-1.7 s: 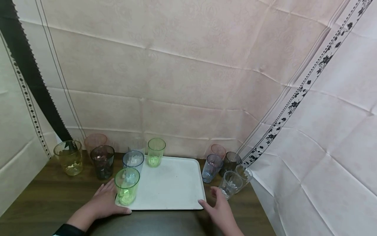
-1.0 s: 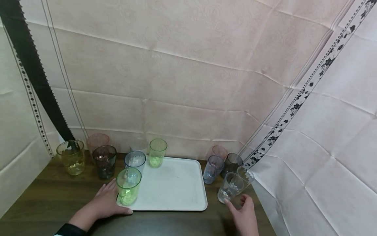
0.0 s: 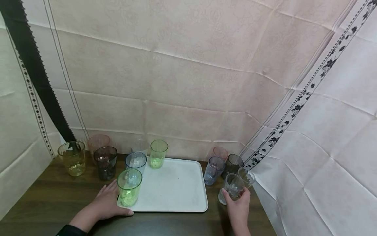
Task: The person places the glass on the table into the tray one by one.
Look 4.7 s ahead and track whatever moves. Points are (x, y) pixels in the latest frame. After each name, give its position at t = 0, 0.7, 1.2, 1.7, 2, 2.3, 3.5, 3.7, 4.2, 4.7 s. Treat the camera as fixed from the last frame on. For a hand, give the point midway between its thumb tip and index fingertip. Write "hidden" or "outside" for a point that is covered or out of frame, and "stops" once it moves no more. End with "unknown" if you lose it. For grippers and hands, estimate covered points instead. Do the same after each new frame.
clear glass: (232, 188) (231, 188) (230, 188) (225, 188) (218, 185) (208, 182) (167, 170) (162, 168) (157, 168) (156, 168)
right hand: (231, 188) (231, 187) (230, 188) (225, 187) (218, 185) (208, 181) (166, 167) (162, 165) (157, 163) (155, 166)

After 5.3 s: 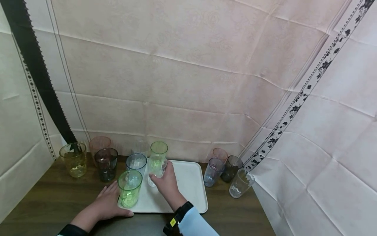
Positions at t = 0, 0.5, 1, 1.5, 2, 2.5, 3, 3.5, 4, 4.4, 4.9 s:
clear glass: (241, 184) (241, 184) (241, 184) (241, 184) (241, 184) (241, 184) (241, 184) (241, 184) (241, 185) (239, 186) (233, 189)
right hand: (155, 167) (162, 168) (186, 179) (217, 190) (240, 194) (244, 186) (244, 179) (244, 180) (243, 181) (242, 182) (235, 184)

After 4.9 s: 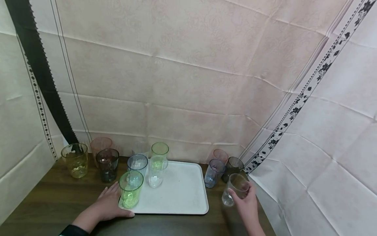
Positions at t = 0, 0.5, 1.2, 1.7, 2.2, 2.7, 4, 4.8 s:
clear glass: (234, 189) (219, 188) (187, 187) (167, 188) (157, 188) (156, 189) stops
right hand: (236, 185) (220, 184) (188, 181) (167, 181) (158, 182) (155, 185) (184, 185) (213, 185)

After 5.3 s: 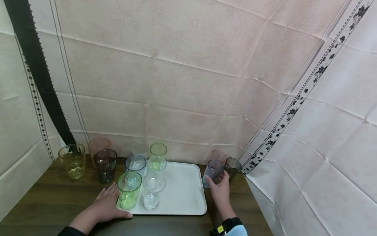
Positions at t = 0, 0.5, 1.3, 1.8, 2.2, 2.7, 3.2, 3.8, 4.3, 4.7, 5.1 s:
pale blue glass: (213, 173) (213, 173) (214, 174) (216, 175) (211, 173) (199, 169) (188, 168) (181, 168) (177, 162) (177, 159) (175, 158)
right hand: (214, 173) (213, 168) (214, 170) (216, 170) (211, 168) (199, 165) (188, 164) (180, 163) (177, 157) (176, 154) (175, 153)

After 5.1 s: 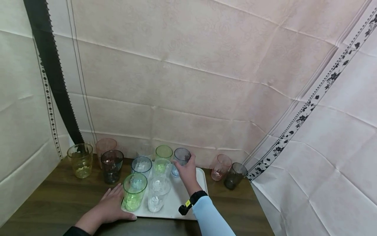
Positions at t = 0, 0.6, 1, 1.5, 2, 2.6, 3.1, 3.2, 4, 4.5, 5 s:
smoky gray glass: (235, 176) (235, 176) (235, 176) (235, 176) (235, 176) (235, 176) (237, 176) (237, 176) (237, 178) (236, 181) (229, 186)
right hand: (180, 156) (180, 156) (180, 156) (191, 168) (222, 182) (240, 182) (240, 172) (240, 171) (240, 172) (238, 175) (231, 180)

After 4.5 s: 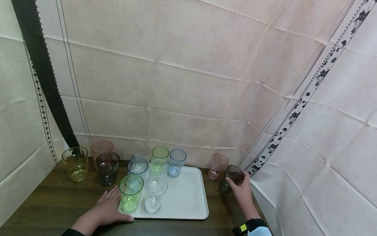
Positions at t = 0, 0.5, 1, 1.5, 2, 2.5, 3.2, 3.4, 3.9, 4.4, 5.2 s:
smoky gray glass: (232, 178) (225, 183) (212, 183) (194, 179) (184, 177) (178, 176) stops
right hand: (234, 174) (227, 178) (214, 177) (196, 174) (185, 172) (178, 171) (177, 172) (177, 172) (199, 175) (219, 173) (219, 160)

